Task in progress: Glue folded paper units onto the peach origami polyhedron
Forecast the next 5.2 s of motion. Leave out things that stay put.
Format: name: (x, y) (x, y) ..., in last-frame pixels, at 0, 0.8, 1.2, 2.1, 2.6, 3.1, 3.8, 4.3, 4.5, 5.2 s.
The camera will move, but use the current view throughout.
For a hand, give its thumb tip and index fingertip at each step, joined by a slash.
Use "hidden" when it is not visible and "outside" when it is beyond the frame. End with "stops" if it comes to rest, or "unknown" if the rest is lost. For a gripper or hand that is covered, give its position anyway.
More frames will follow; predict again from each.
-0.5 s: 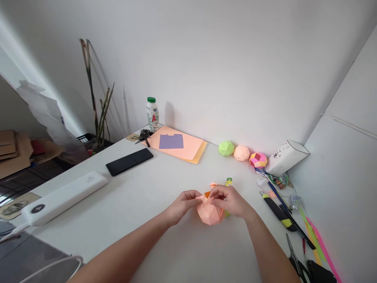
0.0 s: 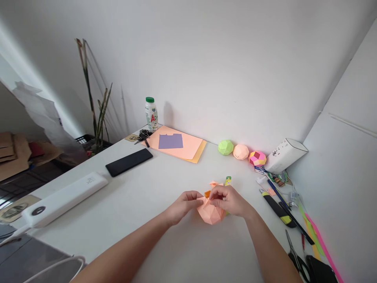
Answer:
peach and yellow open origami polyhedron: (210, 211) (216, 229) (215, 227) (214, 227) (213, 230) (212, 231) (220, 239) (217, 240) (211, 242) (202, 253)
left hand: (206, 201)/(204, 206) (213, 224)/(206, 233) (212, 227)/(204, 232) (217, 227)/(205, 233) (218, 229)/(205, 236) (221, 244)/(207, 240) (212, 253)/(215, 235) (213, 250)/(211, 243) (206, 244)/(203, 237) (205, 256)/(201, 242)
right hand: (211, 201)/(210, 201) (218, 226)/(217, 232) (218, 226)/(216, 233) (219, 227)/(218, 239) (218, 228)/(216, 241) (219, 228)/(218, 241) (233, 220)/(230, 234) (232, 223)/(230, 235) (225, 229)/(229, 243) (216, 236)/(215, 231)

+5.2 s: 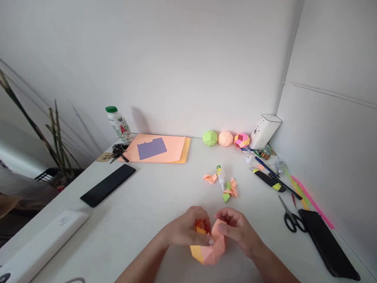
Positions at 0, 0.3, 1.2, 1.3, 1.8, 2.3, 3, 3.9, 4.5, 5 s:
peach and yellow open origami polyhedron: (209, 244) (210, 245) (209, 228) (208, 224) (205, 219) stops
small glue bottle with yellow-green label: (220, 175) (220, 175) (220, 175) (220, 175) (223, 170) (209, 177) (207, 183) (209, 186) (208, 187) (211, 179)
left hand: (213, 247)/(207, 235) (215, 254)/(202, 245) (210, 220)/(207, 223) (209, 214)/(206, 219) (207, 208)/(204, 214) (204, 203)/(204, 206) stops
right hand: (218, 225)/(217, 220) (219, 225)/(219, 222) (225, 194)/(223, 196) (227, 179)/(225, 179) (221, 164)/(220, 164) (211, 173)/(208, 168) (203, 188)/(209, 179) (202, 191)/(211, 181) (201, 196)/(210, 184) (206, 177)/(211, 174)

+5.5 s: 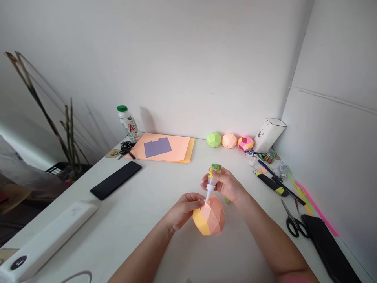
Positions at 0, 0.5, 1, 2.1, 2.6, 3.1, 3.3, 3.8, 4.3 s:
peach and yellow open origami polyhedron: (210, 217) (210, 217) (209, 217) (211, 237) (210, 239) stops
small glue bottle with yellow-green label: (213, 177) (211, 179) (234, 166) (242, 189) stops
left hand: (206, 202)/(206, 204) (205, 202)/(206, 204) (205, 206)/(205, 207) (210, 226)/(212, 228) (208, 227)/(209, 228) (206, 227)/(207, 228) stops
right hand: (211, 170)/(211, 172) (210, 171)/(208, 175) (235, 159)/(235, 163) (218, 225)/(218, 226) (220, 228)/(222, 226) stops

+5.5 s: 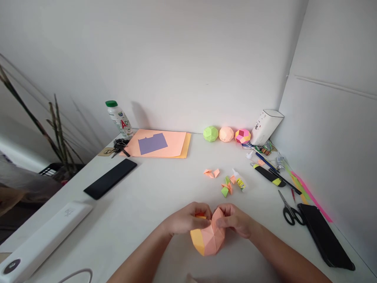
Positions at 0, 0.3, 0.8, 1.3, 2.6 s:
peach and yellow open origami polyhedron: (209, 236) (209, 240) (211, 234) (212, 196) (201, 183)
left hand: (207, 224)/(207, 226) (208, 229)/(208, 230) (212, 214)/(212, 212) (212, 198)/(207, 181) (200, 185)/(196, 173)
right hand: (216, 224)/(219, 222) (216, 229)/(218, 225) (217, 223)/(221, 225) (221, 198)/(217, 201) (204, 191)/(200, 184)

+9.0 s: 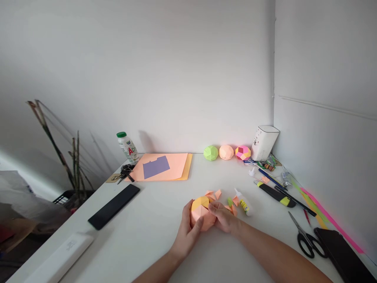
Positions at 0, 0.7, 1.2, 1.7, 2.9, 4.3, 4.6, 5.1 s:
peach and yellow open origami polyhedron: (203, 213) (202, 230) (202, 242) (205, 248) (202, 246) (197, 253) (199, 252) (203, 246)
left hand: (200, 213)/(194, 200) (199, 214)/(203, 205) (195, 236)/(196, 231) (202, 243)/(198, 244) (200, 245)/(192, 248) (199, 247)/(192, 247) (200, 246)/(198, 246) (199, 244)/(197, 236)
right hand: (209, 203)/(202, 212) (210, 230)/(201, 219) (207, 216)/(202, 210) (207, 224)/(204, 219) (202, 228)/(203, 227) (201, 240)/(202, 236) (203, 241)/(203, 236) (208, 238)/(207, 230)

